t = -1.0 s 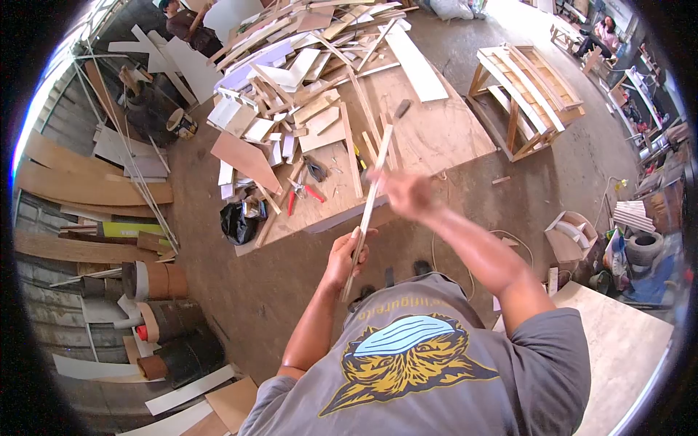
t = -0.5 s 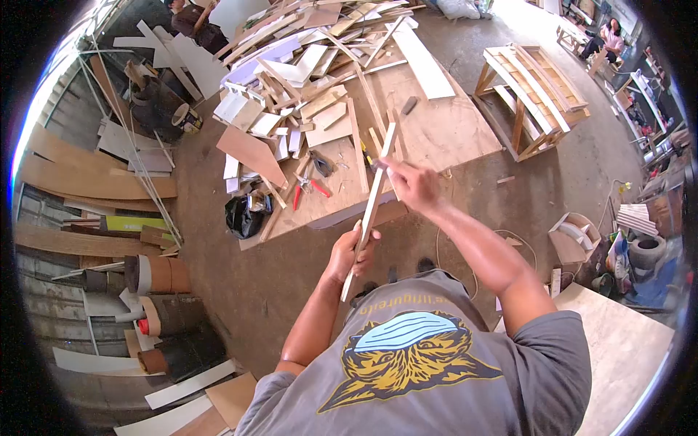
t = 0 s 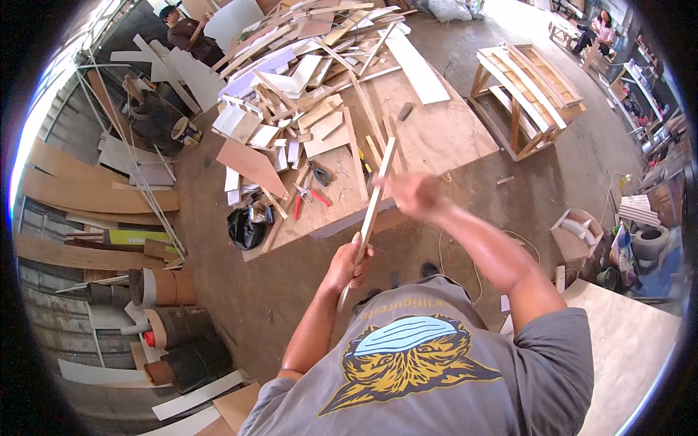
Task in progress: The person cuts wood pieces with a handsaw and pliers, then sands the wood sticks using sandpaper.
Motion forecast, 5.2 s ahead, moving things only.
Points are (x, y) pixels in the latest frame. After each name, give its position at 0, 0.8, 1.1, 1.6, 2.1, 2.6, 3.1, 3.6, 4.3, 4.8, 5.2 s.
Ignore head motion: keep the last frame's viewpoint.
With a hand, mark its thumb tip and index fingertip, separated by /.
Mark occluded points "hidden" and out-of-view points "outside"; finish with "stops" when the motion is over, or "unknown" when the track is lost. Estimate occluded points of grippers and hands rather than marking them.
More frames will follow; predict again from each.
long thin pale wood stick: (369, 221) (373, 222) (373, 222) (376, 225) (366, 225) (364, 219) (356, 209) (290, 211) (380, 218) (386, 215) (384, 210)
folded dark sandpaper piece: (378, 182) (376, 196) (378, 186) (379, 184) (370, 188) (357, 218) (349, 235) (383, 215) (417, 151) (393, 191) (373, 218)
left hand: (356, 235)/(372, 255) (362, 236)/(373, 256) (362, 238)/(372, 257) (366, 242)/(375, 261) (331, 237)/(374, 246) (323, 231)/(372, 237) (317, 229)/(366, 221) (303, 220)/(323, 208) (363, 232)/(363, 237) (377, 235)/(381, 236) (375, 232)/(379, 238)
right hand: (388, 185)/(373, 180) (387, 198)/(375, 193) (391, 189)/(381, 182) (392, 189)/(381, 181) (376, 203)/(364, 198) (373, 220)/(358, 213) (366, 241)/(352, 235) (377, 223)/(382, 231) (413, 163)/(417, 166) (403, 205)/(392, 192) (393, 219)/(381, 210)

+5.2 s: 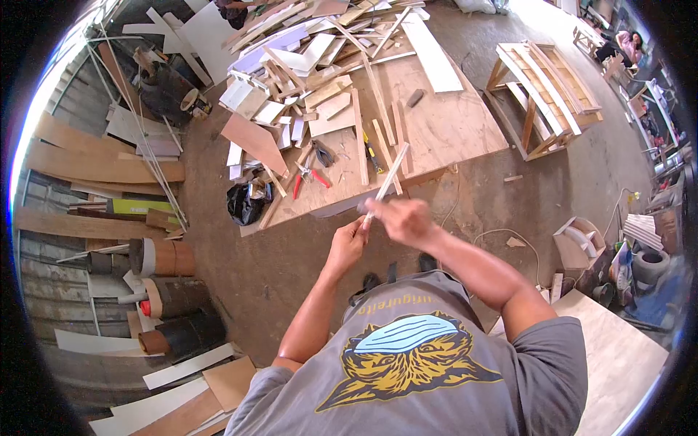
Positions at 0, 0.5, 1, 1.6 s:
long thin pale wood stick: (378, 198) (369, 204) (367, 213) (362, 219)
folded dark sandpaper piece: (365, 206) (354, 209) (385, 157) (380, 161)
left hand: (367, 221)/(371, 226) (358, 228)/(362, 228) (356, 231)/(361, 237) (350, 232)/(367, 242)
right hand: (386, 209)/(375, 199) (370, 215)/(357, 209) (391, 166)/(386, 154) (387, 171)/(381, 160)

